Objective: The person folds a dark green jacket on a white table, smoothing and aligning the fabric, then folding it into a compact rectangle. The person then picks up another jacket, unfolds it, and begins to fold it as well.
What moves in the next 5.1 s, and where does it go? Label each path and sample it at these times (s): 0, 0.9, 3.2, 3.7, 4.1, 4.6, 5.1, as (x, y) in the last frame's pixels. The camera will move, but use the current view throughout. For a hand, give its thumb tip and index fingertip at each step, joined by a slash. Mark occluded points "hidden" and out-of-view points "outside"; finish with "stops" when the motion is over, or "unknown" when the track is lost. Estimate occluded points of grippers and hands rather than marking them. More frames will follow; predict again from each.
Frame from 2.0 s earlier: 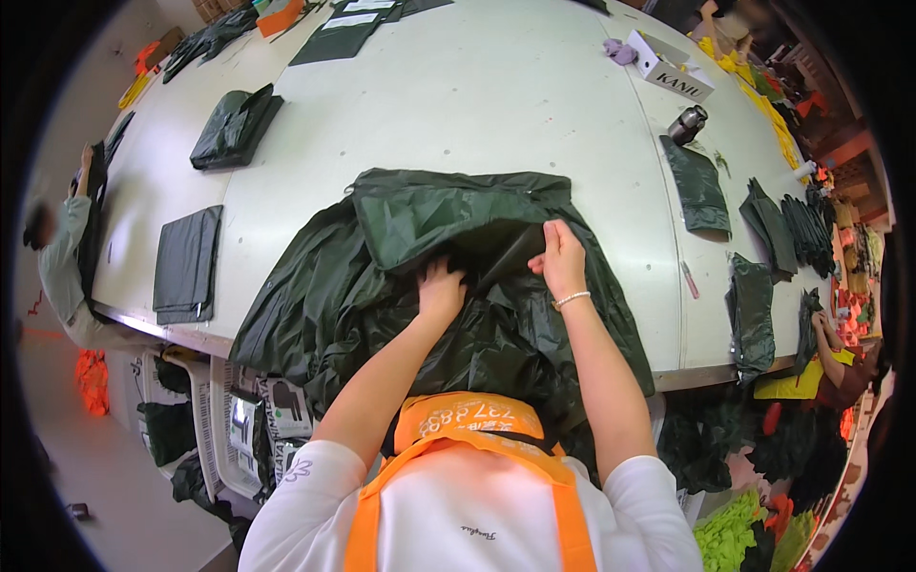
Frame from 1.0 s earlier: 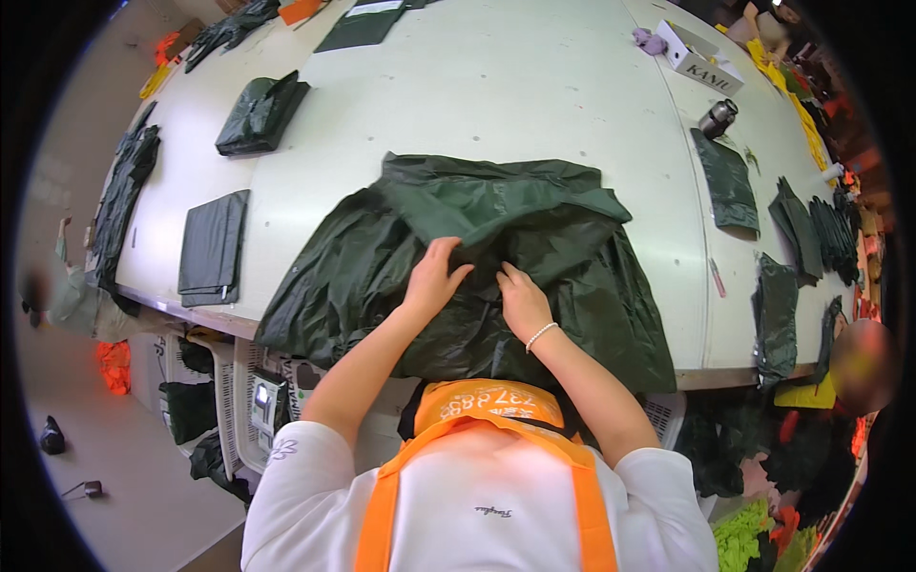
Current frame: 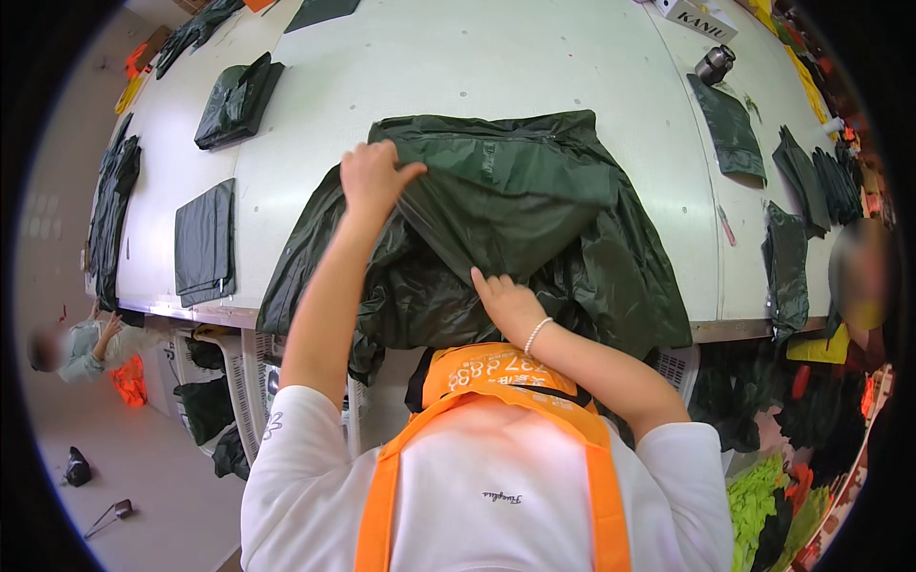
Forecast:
dark green jacket: (479, 240) (477, 218) (459, 228) (461, 232) (469, 232) (467, 230) (462, 233)
left hand: (417, 167)/(388, 162) (447, 230)/(435, 198) (479, 263)/(483, 237) (485, 240)/(487, 220) (474, 205)/(470, 196) (482, 219)/(487, 200) (478, 198)/(484, 186)
right hand: (486, 306)/(474, 273) (579, 179)/(585, 166) (495, 235)/(502, 216) (492, 223)/(500, 219) (492, 208)/(499, 204) (514, 145)/(518, 144) (495, 197)/(496, 185)

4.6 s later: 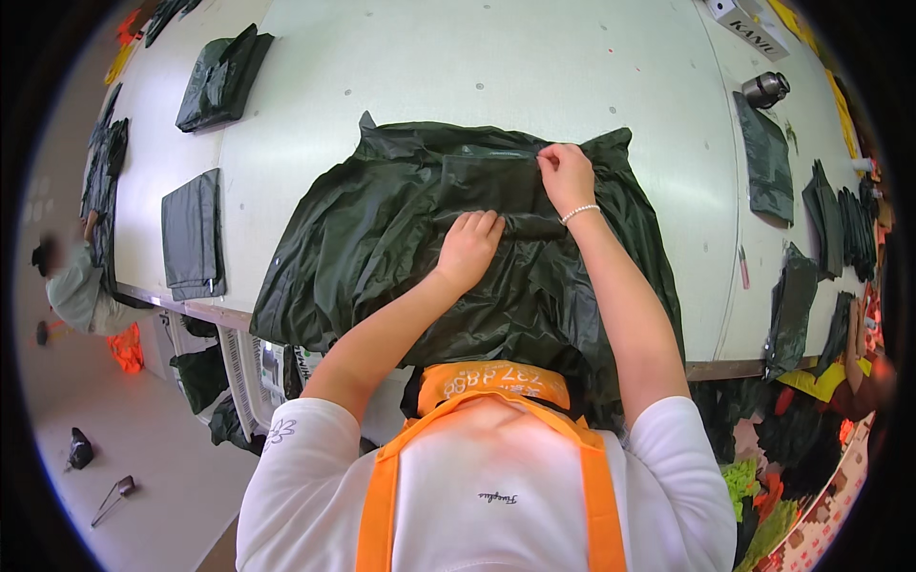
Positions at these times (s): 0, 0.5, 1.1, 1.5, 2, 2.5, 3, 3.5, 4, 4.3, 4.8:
dark green jacket: (475, 250) (470, 253) (477, 248) (482, 243) (488, 236) (481, 240) (490, 244) (469, 246) (516, 242) (496, 255) (492, 257)
small pink thread snips: (743, 266) (743, 266) (743, 266) (743, 266) (743, 266) (743, 266) (743, 266) (743, 266) (743, 266) (747, 272) (702, 199)
left hand: (493, 239)/(501, 219) (491, 213)/(499, 197) (488, 170)/(488, 159) (490, 144)/(482, 131) (476, 112)/(484, 105) (516, 164)/(520, 130) (574, 175)/(572, 148) (588, 151)/(583, 154) (427, 142)/(412, 136) (377, 163)/(370, 167) (380, 175)/(378, 173)
right hand: (540, 157)/(544, 157) (510, 219)/(513, 205) (506, 186)/(509, 175) (508, 177)/(513, 164) (503, 171)/(514, 165) (533, 130)/(541, 131) (585, 164)/(590, 153) (595, 153)/(598, 148) (602, 158)/(609, 155) (745, 278)/(754, 271) (696, 199)/(697, 193)

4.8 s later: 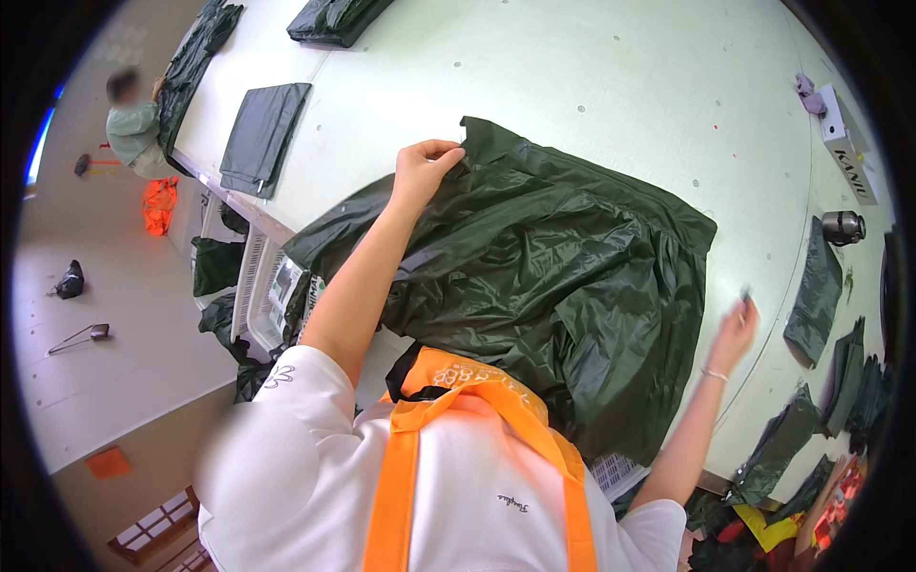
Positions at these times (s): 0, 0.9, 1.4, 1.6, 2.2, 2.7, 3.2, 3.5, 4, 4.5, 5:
dark green jacket: (530, 272) (484, 282) (520, 260) (545, 272) (588, 278) (575, 276) (580, 272) (577, 274) (566, 280) stops
small pink thread snips: (744, 305) (390, 162) (601, 179) (731, 236) (742, 226) (737, 223) (746, 211) (717, 197) (703, 229) (704, 218) (767, 258)
left hand: (458, 152)/(457, 149) (472, 166)/(465, 164) (455, 141)/(435, 113) (556, 155)/(554, 125) (705, 213)/(701, 209) (691, 145)/(690, 155) (681, 139)/(679, 144) (663, 176)/(665, 169) (679, 198)/(665, 199) (678, 202)/(665, 200) (464, 309)/(463, 309)
right hand: (738, 303)/(742, 297) (482, 169)/(496, 161) (597, 185)/(613, 181) (710, 229)/(719, 234) (706, 226)/(711, 224) (703, 225)/(709, 226) (718, 213)/(735, 213) (690, 204)/(698, 202) (679, 234)/(684, 243) (680, 226)/(685, 237) (756, 265)/(750, 269)

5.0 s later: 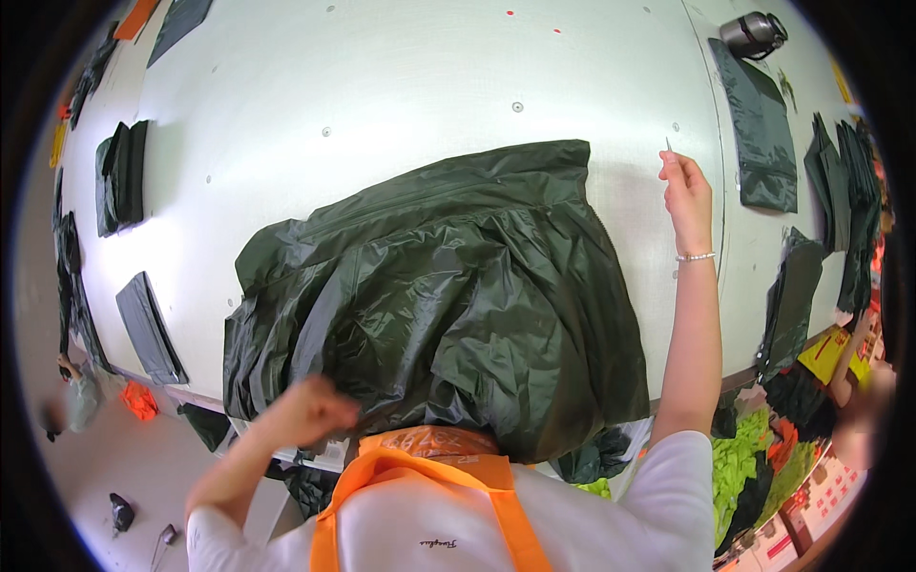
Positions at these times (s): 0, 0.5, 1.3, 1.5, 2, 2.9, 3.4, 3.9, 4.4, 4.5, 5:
dark green jacket: (444, 303) (444, 303) (444, 303) (444, 303) (447, 307) (451, 304) (450, 303) (417, 311) stops
small pink thread snips: (670, 154) (663, 201) (709, 216) (620, 168) (565, 131) (565, 134) (557, 132) (711, 204) (722, 259) (722, 259) (705, 194)
left hand: (351, 420)/(352, 418) (331, 458)/(327, 445) (395, 348)/(390, 331) (520, 228)/(519, 182) (545, 203)/(538, 165) (538, 120)/(532, 120) (539, 119)/(533, 121) (363, 440)/(348, 443) (334, 350)/(323, 349) (251, 308)/(245, 306) (268, 300)/(267, 299)
right hand: (661, 154)/(656, 159) (632, 192)/(633, 188) (696, 205)/(704, 198) (590, 144)/(594, 138) (552, 133)/(551, 132) (564, 138)/(576, 130) (566, 140)/(573, 137) (709, 202)/(716, 195) (577, 284)/(609, 246) (587, 284)/(618, 250) (707, 201)/(711, 195)

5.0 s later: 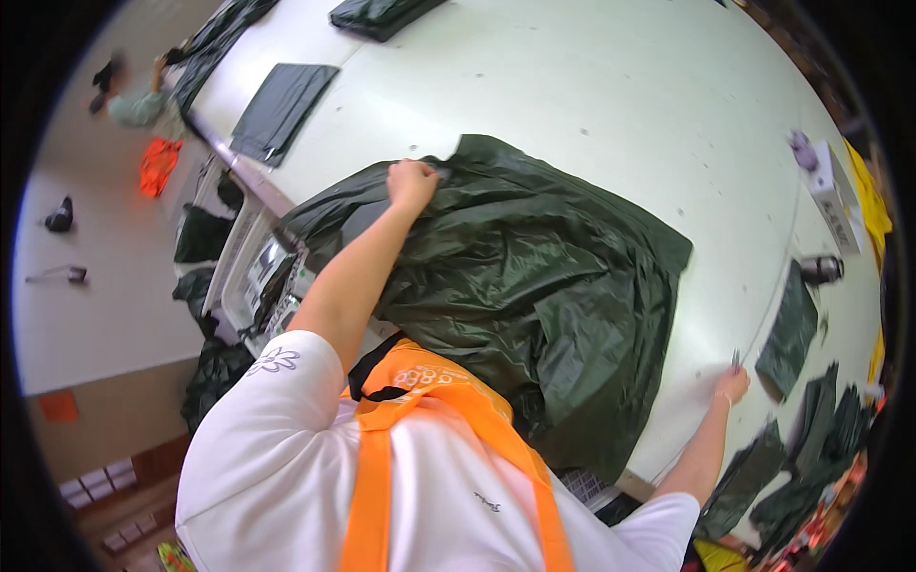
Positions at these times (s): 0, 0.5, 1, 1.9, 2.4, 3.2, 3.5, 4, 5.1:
dark green jacket: (515, 283) (515, 275) (504, 282) (503, 285) (516, 277) (516, 277) (518, 280) (512, 281) (503, 302)
small pink thread snips: (736, 363) (644, 225) (445, 162) (443, 169) (737, 362) (729, 364) (729, 379) (590, 209) (452, 139)
left hand: (434, 177)/(431, 177) (454, 185)/(439, 179) (450, 176)/(448, 178) (449, 170)/(446, 174) (297, 309)/(297, 328) (466, 180)/(462, 173) (444, 164)/(443, 150) (462, 133)/(468, 141) (466, 145)/(472, 150)
right hand: (733, 370)/(737, 369) (645, 225)/(649, 220) (465, 185)/(477, 179) (468, 183)/(478, 182) (734, 353)/(739, 355) (720, 366)/(737, 354) (726, 381)/(730, 377) (604, 218)/(613, 210) (467, 165)/(463, 156)

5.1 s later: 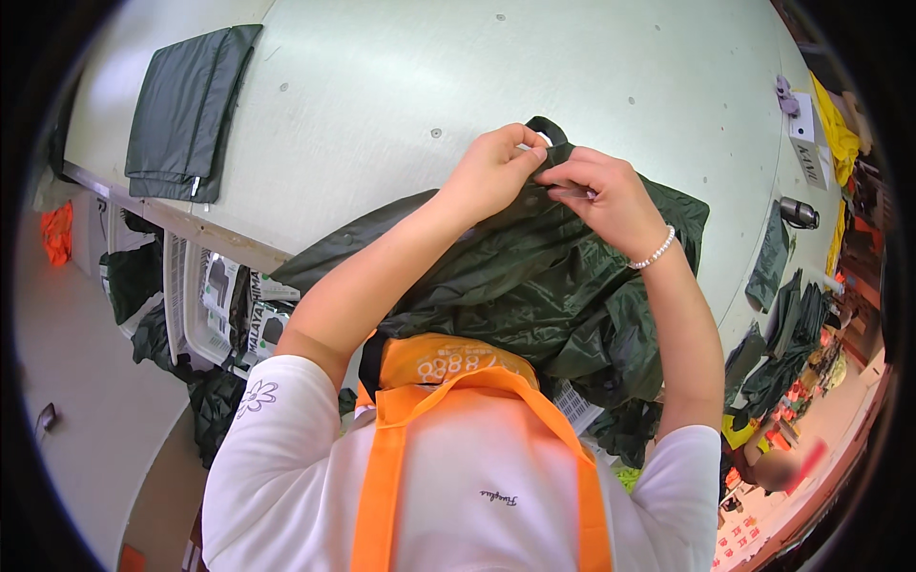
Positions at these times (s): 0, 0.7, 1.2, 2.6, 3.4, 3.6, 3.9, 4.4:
dark green jacket: (530, 272) (527, 275) (531, 270) (534, 266) (523, 261) (521, 258) (528, 260) (613, 286)
small pink thread snips: (580, 190) (584, 177) (599, 195) (656, 162) (599, 179) (600, 178) (630, 195) (724, 321)
left hand: (541, 154)/(540, 155) (543, 183)/(538, 161) (538, 171)/(535, 172) (531, 163)/(529, 124) (532, 155)/(539, 150) (531, 160)/(535, 153) (528, 156)/(529, 150) (555, 282)/(557, 272)
right hand: (557, 191)/(551, 180) (555, 167)/(553, 173) (587, 188)/(598, 182) (565, 148)/(558, 146) (548, 171)/(569, 162) (547, 169)/(563, 164) (567, 175)/(577, 170) (715, 310)/(715, 313)

